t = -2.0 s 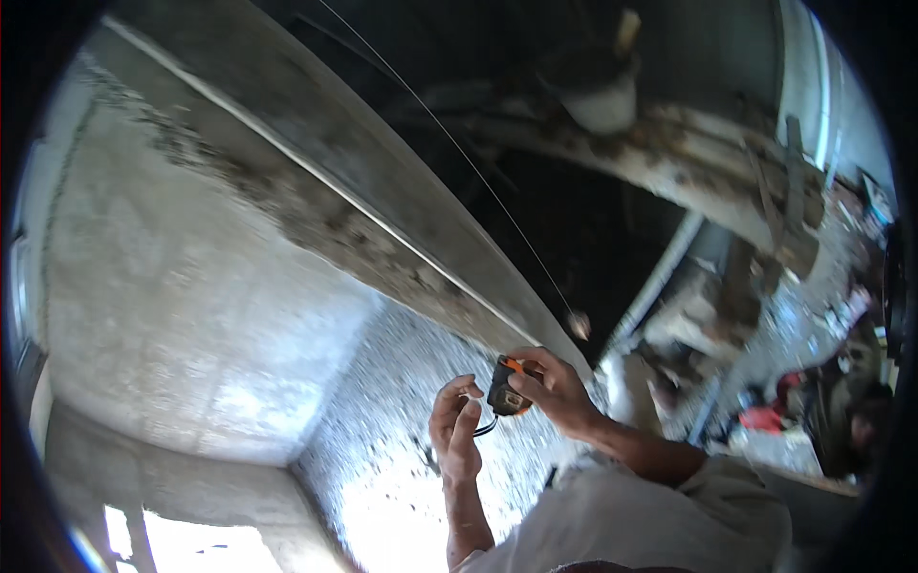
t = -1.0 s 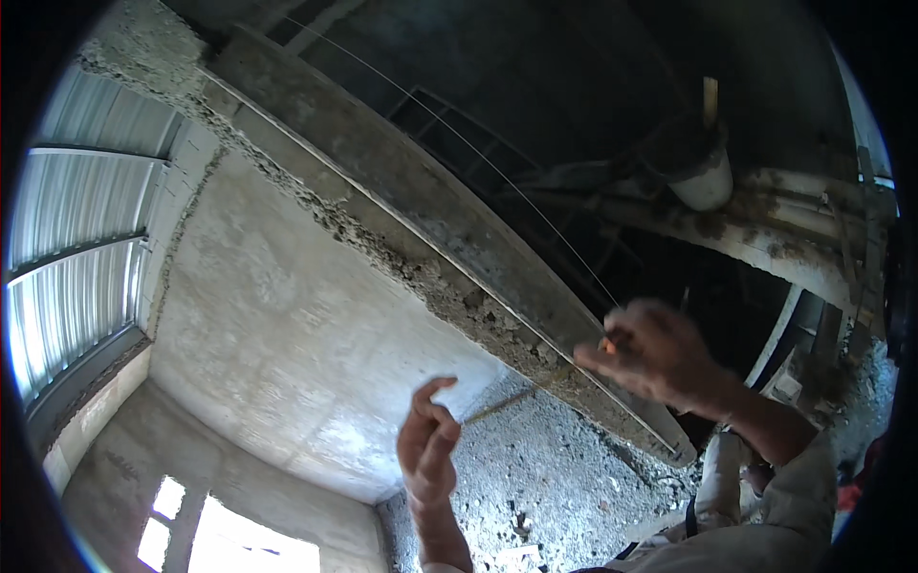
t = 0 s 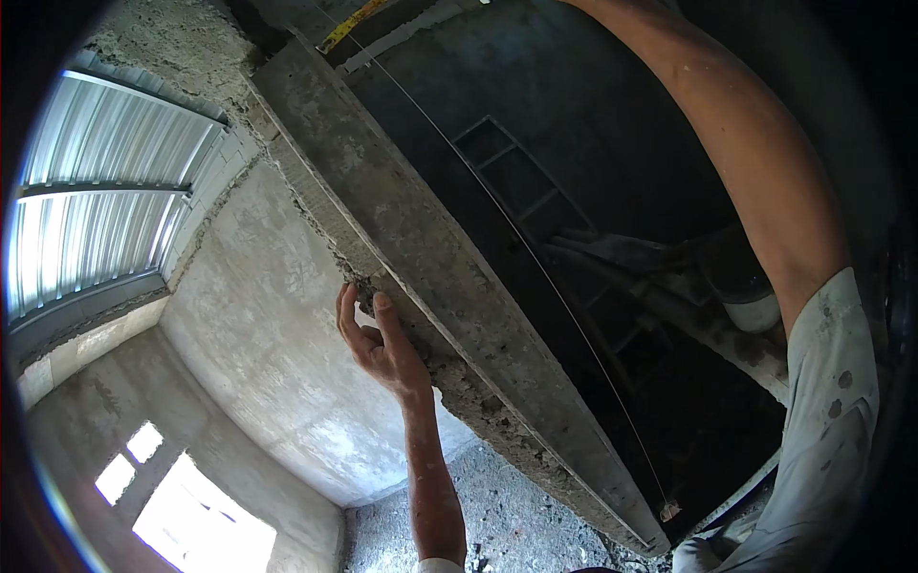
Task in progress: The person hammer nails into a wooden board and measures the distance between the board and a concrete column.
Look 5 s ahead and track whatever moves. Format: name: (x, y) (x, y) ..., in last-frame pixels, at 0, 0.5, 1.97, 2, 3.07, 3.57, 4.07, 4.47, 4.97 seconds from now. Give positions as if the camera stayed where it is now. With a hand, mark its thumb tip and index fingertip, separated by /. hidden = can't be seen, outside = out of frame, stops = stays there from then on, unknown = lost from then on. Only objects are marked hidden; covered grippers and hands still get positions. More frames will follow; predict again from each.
orange and black tape measure: hidden hidden (627, 105) (641, 142) (861, 361) (819, 356) (824, 363) stops
claw hammer with wooden handle: (867, 398) (867, 398) (867, 398) (867, 398) (867, 398) (867, 398) (840, 388) (797, 373) (678, 336)
left hand: (376, 295)/(349, 283) (380, 294)/(351, 281) (344, 288)/(336, 264) (329, 285)/(322, 259) unknown
right hand: outside outside (597, 87)/(598, 69) (614, 126)/(615, 105) (858, 344)/(861, 325) (818, 349)/(824, 324) (855, 361)/(861, 339) (861, 376)/(870, 353) (684, 345)/(684, 299)

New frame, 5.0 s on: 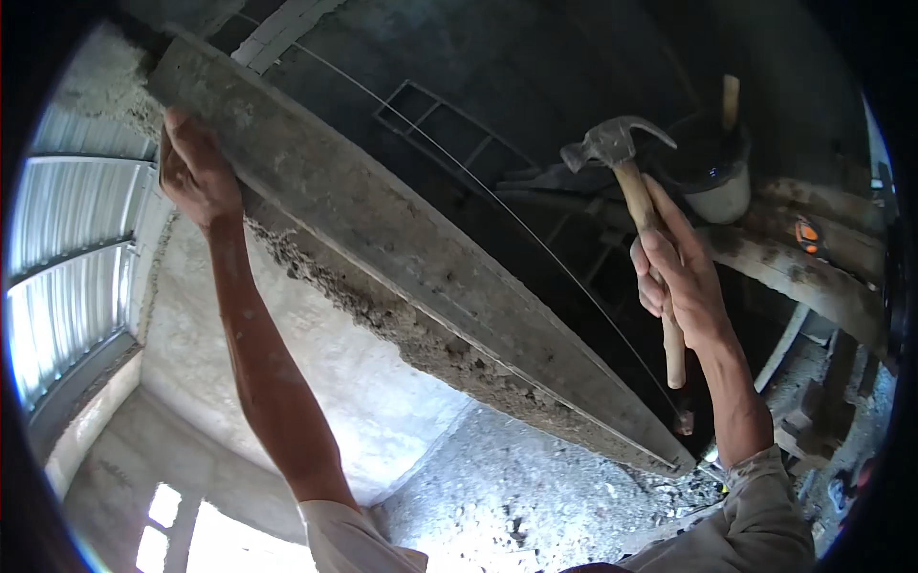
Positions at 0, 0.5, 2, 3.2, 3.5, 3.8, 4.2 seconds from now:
claw hammer with wooden handle: (640, 203) (525, 88) (532, 183) (624, 235) (623, 276) (522, 294) (453, 282)
left hand: (169, 115)/(206, 136) (160, 131)/(199, 152) (183, 91)/(208, 102) (181, 108)/(211, 105) (295, 99)/(283, 68) (330, 114)/(311, 98) (323, 105)/(307, 95)
right hand: (651, 226)/(637, 183) (510, 77)/(491, 71) (544, 190)/(525, 171) (638, 255)/(611, 229) (630, 322)/(619, 256) (529, 354)/(522, 267) (481, 317)/(473, 238)

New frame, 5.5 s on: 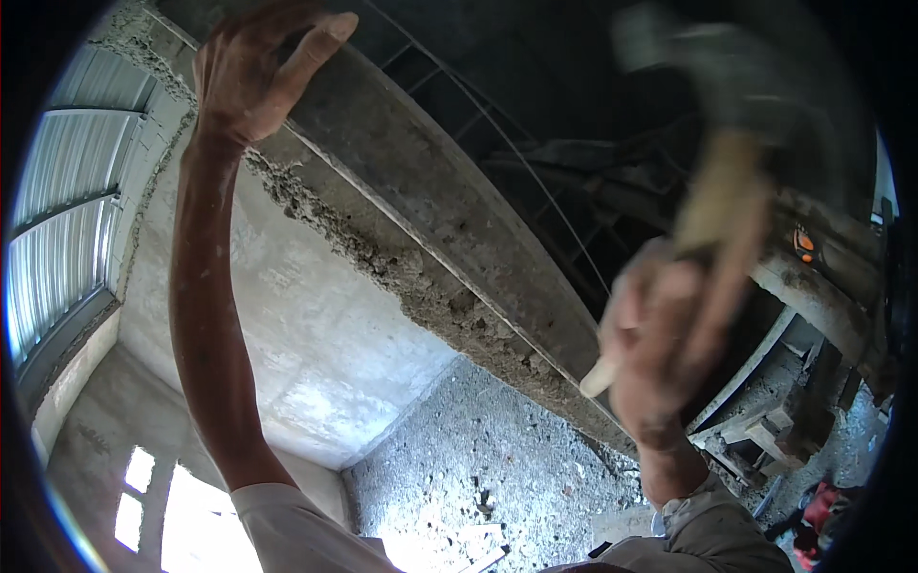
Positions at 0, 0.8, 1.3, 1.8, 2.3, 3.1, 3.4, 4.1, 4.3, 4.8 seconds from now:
claw hammer with wooden handle: (710, 201) (481, 258) (716, 361) (722, 378) (709, 392) (742, 353) (754, 359) (757, 363) (758, 366) (777, 360)
left hand: (340, 19)/(324, 8) (341, 8)/(307, 19) (355, 18)/(326, 25) (345, 17)/(323, 30) (344, 18)/(319, 34) (331, 19)/(313, 30) (334, 21)/(311, 32) (330, 21)/(310, 35) (333, 23)/(314, 37) (345, 21)/(325, 27)
right hand: (680, 266)/(697, 175) (500, 304)/(498, 228) (711, 390)/(719, 353) (721, 413)/(728, 386) (713, 429)/(714, 408) (737, 405)/(743, 380) (743, 403)/(748, 392) (756, 407)/(773, 388) (757, 403)/(774, 386) (765, 396)/(783, 385)

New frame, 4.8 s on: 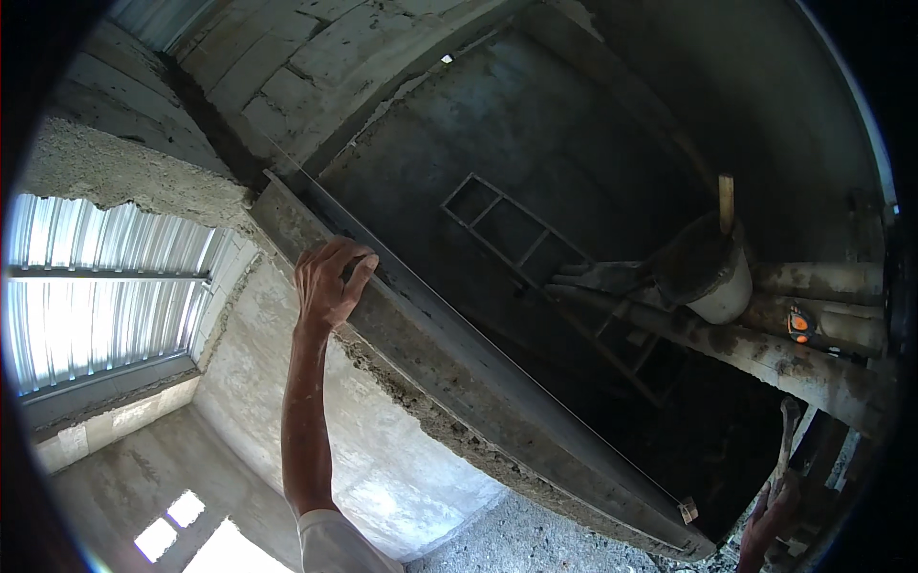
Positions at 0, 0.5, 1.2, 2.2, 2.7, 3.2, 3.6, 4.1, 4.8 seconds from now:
claw hammer with wooden handle: (785, 447) (790, 440) (811, 444) (810, 442) (810, 452) (806, 470) (804, 462) (804, 449) (806, 457)
left hand: (374, 252)/(366, 249) (380, 243)/(373, 237) (337, 244)/(343, 224) unknown

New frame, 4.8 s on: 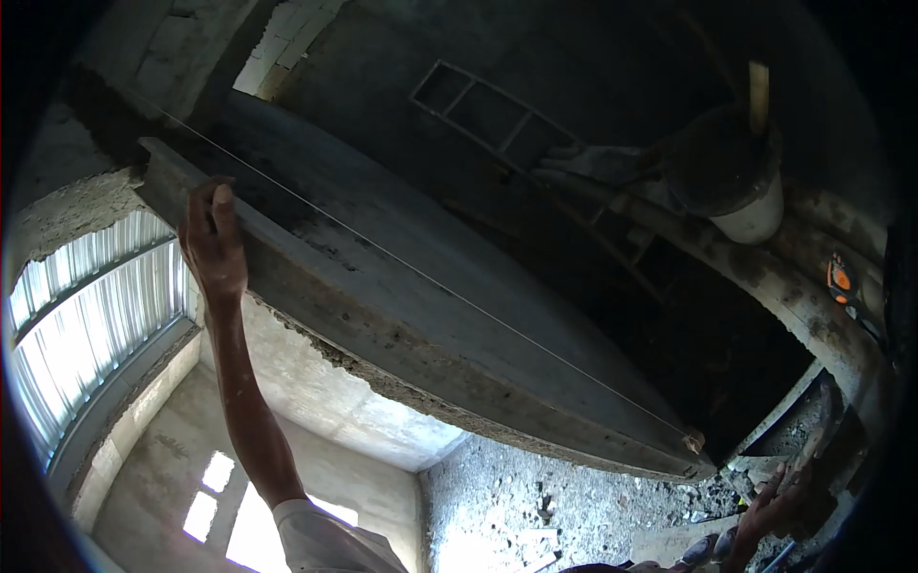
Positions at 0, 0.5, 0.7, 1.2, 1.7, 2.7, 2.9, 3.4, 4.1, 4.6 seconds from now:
claw hammer with wooden handle: (818, 437) (820, 450) (821, 441) (812, 415) (818, 420) (801, 430) (685, 436) (482, 395) (475, 377) (612, 427)
left hand: (222, 182)/(225, 178) (206, 191)/(218, 178) (218, 202)/(219, 187) (245, 187)/(235, 213) (244, 186)/(239, 213) (378, 449)/(394, 442) (266, 376)/(272, 360) (321, 247)/(312, 247) (324, 251)/(314, 243) (372, 317)/(377, 285)
right hand: (786, 467)/(808, 461) (792, 472)/(812, 469) (789, 467)/(809, 462) (789, 452)/(809, 443) (793, 449)/(812, 442) (760, 460)/(777, 443) (659, 476)/(696, 436) (505, 444)/(486, 418) (498, 433)/(480, 402) (600, 496)/(630, 449)

